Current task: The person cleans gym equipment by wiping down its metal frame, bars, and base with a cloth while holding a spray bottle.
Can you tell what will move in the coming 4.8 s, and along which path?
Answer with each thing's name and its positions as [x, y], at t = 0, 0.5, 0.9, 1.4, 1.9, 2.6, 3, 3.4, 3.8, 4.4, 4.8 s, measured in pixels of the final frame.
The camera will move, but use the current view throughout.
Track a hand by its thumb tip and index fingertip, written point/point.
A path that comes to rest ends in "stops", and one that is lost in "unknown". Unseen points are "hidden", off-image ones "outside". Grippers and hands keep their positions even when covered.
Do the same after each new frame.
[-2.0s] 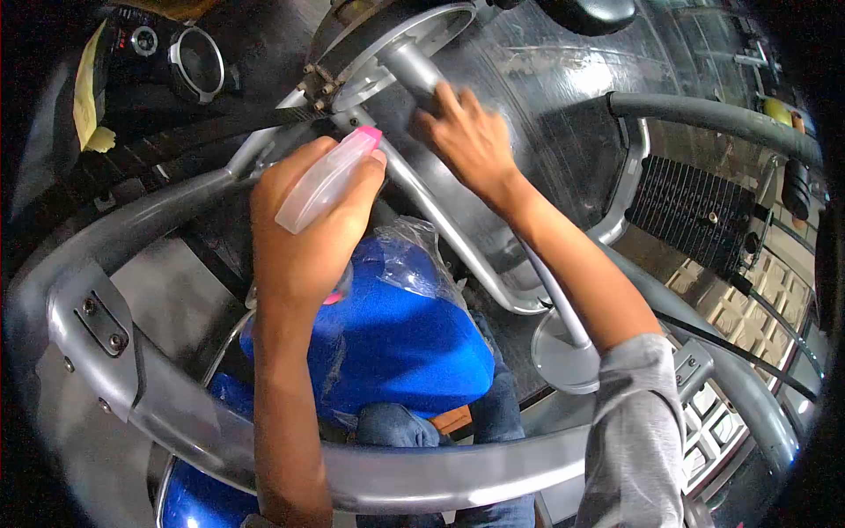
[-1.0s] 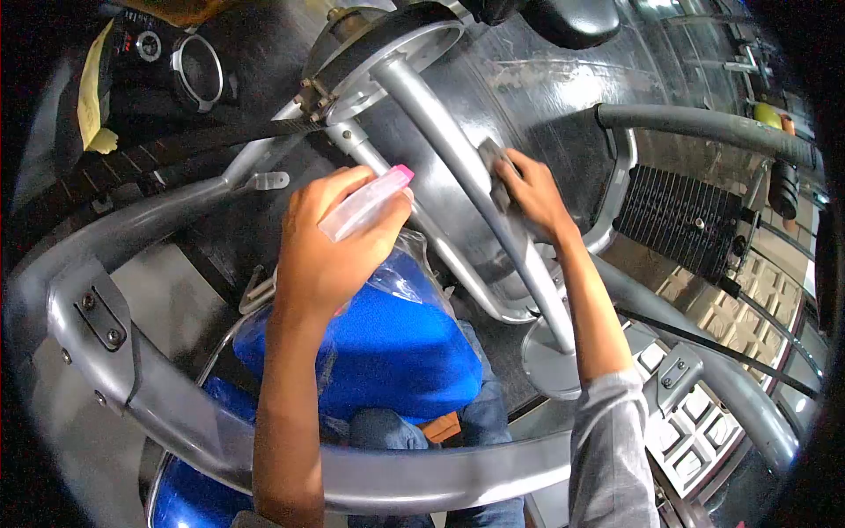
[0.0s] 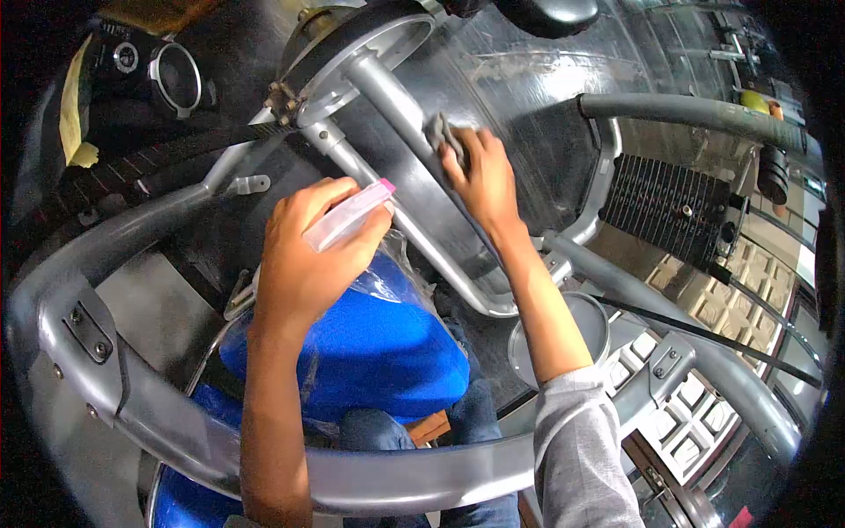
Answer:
clear spray bottle with pink nozzle: [346, 218] [361, 222] [374, 233] [435, 287] [464, 274] [485, 275] [489, 264] [455, 244] [465, 247] [474, 255] [492, 280]
grey cleaning cloth: [445, 137] [447, 160] [509, 226] [486, 213] [483, 177] [503, 206] [530, 266] [474, 211] [529, 287] [530, 254] [514, 238]
left hand: [367, 200]/[348, 212] [395, 210]/[368, 207] [412, 224]/[389, 224] [464, 291]/[440, 290] [499, 273]/[475, 285] [507, 275]/[480, 275] [512, 262]/[484, 270] [482, 250]/[458, 247] [489, 249]/[464, 251] [498, 256]/[474, 256] [510, 286]/[489, 278]
right hand: [448, 151]/[454, 128] [442, 183]/[426, 162] [496, 260]/[478, 248] [485, 227]/[487, 196] [492, 184]/[480, 179] [500, 212]/[502, 191] [527, 270]/[529, 253] [482, 229]/[479, 202] [527, 304]/[513, 294] [517, 282]/[505, 273] [511, 246]/[515, 226]

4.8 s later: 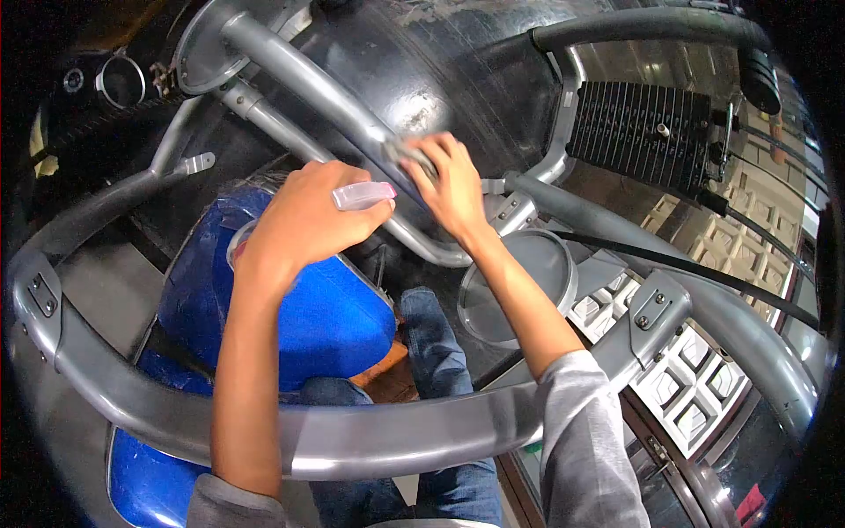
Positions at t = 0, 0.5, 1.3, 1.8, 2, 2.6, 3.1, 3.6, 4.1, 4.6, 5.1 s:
clear spray bottle with pink nozzle: [359, 197] [360, 203] [365, 212] [367, 211] [367, 211] [372, 211] [369, 212] [375, 224] stops
grey cleaning cloth: [411, 156] [482, 216] [447, 177] [486, 224] [439, 181] [460, 242] [482, 226] [462, 235] [502, 241] [490, 224] [465, 215]
left hand: [379, 200]/[360, 197] [386, 209]/[362, 208] [387, 218]/[365, 221] [388, 216]/[365, 220] [389, 219]/[368, 216] [395, 221]/[372, 221] [394, 225]/[368, 226] [390, 234]/[368, 230] [391, 234]/[370, 231] [404, 234]/[368, 238] [400, 240]/[367, 239]
right hand: [407, 165]/[410, 142] [479, 210]/[482, 209] [450, 175]/[447, 176] [484, 235]/[496, 223] [437, 193]/[447, 171] [476, 256]/[461, 247] [470, 257]/[456, 246] [467, 243]/[467, 221] [503, 231]/[510, 225] [494, 224]/[493, 221] [469, 232]/[470, 210]

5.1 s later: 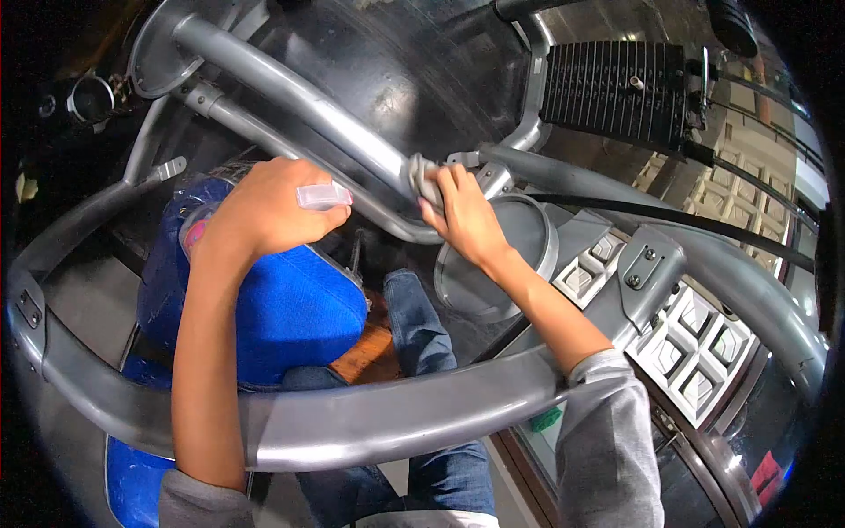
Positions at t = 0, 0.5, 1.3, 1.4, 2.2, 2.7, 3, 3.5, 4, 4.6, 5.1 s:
clear spray bottle with pink nozzle: [319, 197] [345, 216] [470, 253] [467, 234] [494, 237] [487, 241] stops
grey cleaning cloth: [424, 181] [436, 188] [539, 212] [527, 211] [490, 231] [477, 218] [463, 216] [492, 263] hidden hidden hidden
left hand: [345, 206]/[312, 210] [365, 231]/[338, 228] [499, 268]/[477, 272] [498, 246]/[476, 247] [514, 235]/[486, 227] [497, 237]/[479, 221] [497, 249]/[478, 233] [499, 240]/[472, 234] [498, 236]/[468, 227] [496, 238]/[470, 233] [503, 241]/[473, 231]
right hand: [430, 198]/[429, 174] [451, 210]/[429, 199] [558, 211]/[554, 192] [542, 208]/[536, 187] [507, 229]/[504, 220] [494, 214]/[493, 213] [473, 211]/[469, 207] [508, 261]/[508, 255] [421, 276]/[422, 271] [426, 275]/[432, 274] [441, 279]/[439, 275]

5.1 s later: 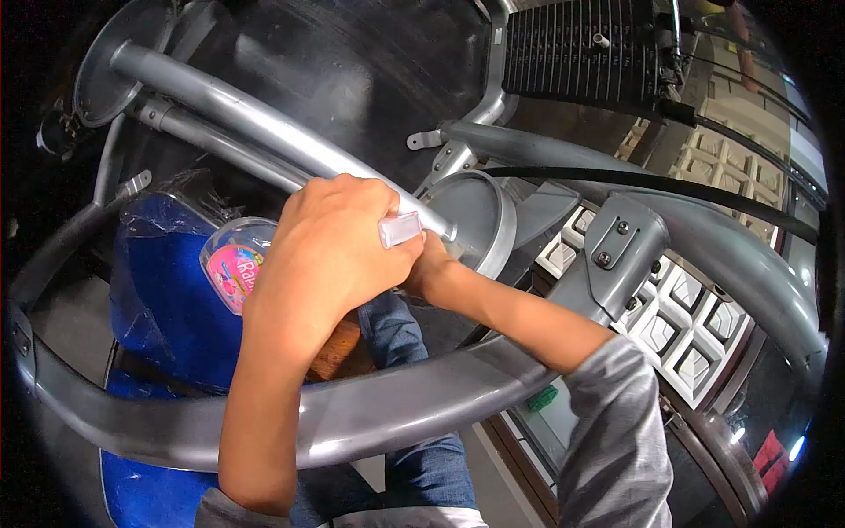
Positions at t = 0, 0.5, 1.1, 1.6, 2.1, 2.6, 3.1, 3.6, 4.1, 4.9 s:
clear spray bottle with pink nozzle: [399, 230] [399, 229] [433, 228] [434, 235] [431, 246] [428, 245] [424, 232] hidden hidden hidden
grey cleaning cloth: hidden [431, 286] [491, 255] [508, 177] [522, 225] [505, 181] [474, 280] [570, 420] hidden hidden
left hand: [417, 227]/[383, 218] [420, 240]/[392, 221] [468, 242]/[429, 236] [466, 253]/[433, 237] [460, 258]/[432, 242] [458, 251]/[423, 240] [474, 250]/[436, 234] unknown
right hand: [396, 268]/[395, 263] [449, 302]/[447, 303] [496, 276]/[507, 247] [508, 187]/[518, 173] [504, 245]/[519, 223] [505, 195]/[513, 176] [477, 284]/[491, 261] [587, 422]/[583, 390] unknown

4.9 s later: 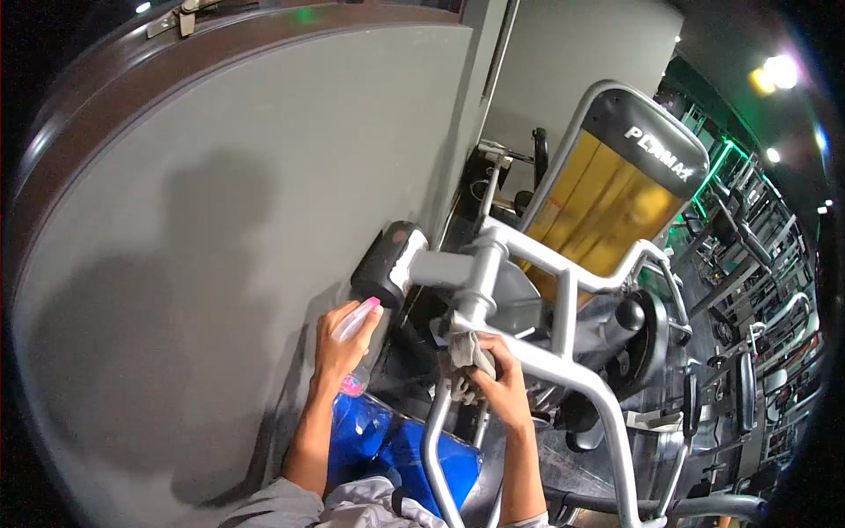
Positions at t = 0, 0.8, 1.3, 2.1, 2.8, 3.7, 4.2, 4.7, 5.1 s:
clear spray bottle with pink nozzle: [354, 325] [353, 301] [354, 302] [348, 319] [330, 342] [327, 346] [331, 340] stops
grey cleaning cloth: [466, 359] [403, 214] [368, 269] [369, 286] [375, 317] [382, 314] [364, 301] [395, 333] [405, 311]
left hand: [378, 306]/[372, 322] [371, 286]/[362, 300] [371, 287]/[366, 290] [368, 306]/[364, 311] [350, 330]/[349, 336] [351, 338]/[346, 339] [354, 333]/[349, 336] stops
right hand: [470, 373]/[469, 344] [416, 218]/[410, 193] [381, 274]/[372, 253] [385, 291]/[377, 266] [378, 321]/[383, 303] [394, 304]/[385, 299] [381, 287]/[367, 281] [414, 322]/[400, 320] [393, 311]/[403, 313]

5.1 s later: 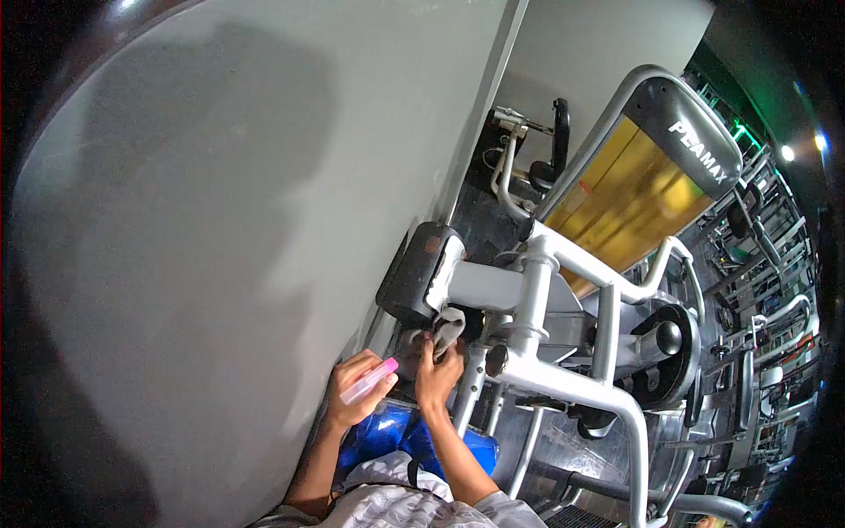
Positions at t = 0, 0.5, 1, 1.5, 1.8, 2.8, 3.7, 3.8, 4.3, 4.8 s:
clear spray bottle with pink nozzle: [367, 383] [371, 374] [385, 337] [385, 339] [401, 358] [530, 491] outside outside outside outside
grey cleaning cloth: [441, 333] [433, 308] [420, 293] [422, 306] [436, 367] outside outside outside outside outside
left hand: [393, 372]/[385, 373] [398, 366]/[391, 368] [408, 325]/[404, 316] [407, 325]/[405, 316] [430, 346]/[418, 339] [536, 507]/[532, 500] outside outside outside outside
right hand: [428, 335]/[438, 333] [441, 323]/[451, 296] [438, 311]/[448, 287] [436, 326]/[441, 291] [444, 382]/[451, 353] outside/[543, 525] outside outside outside outside

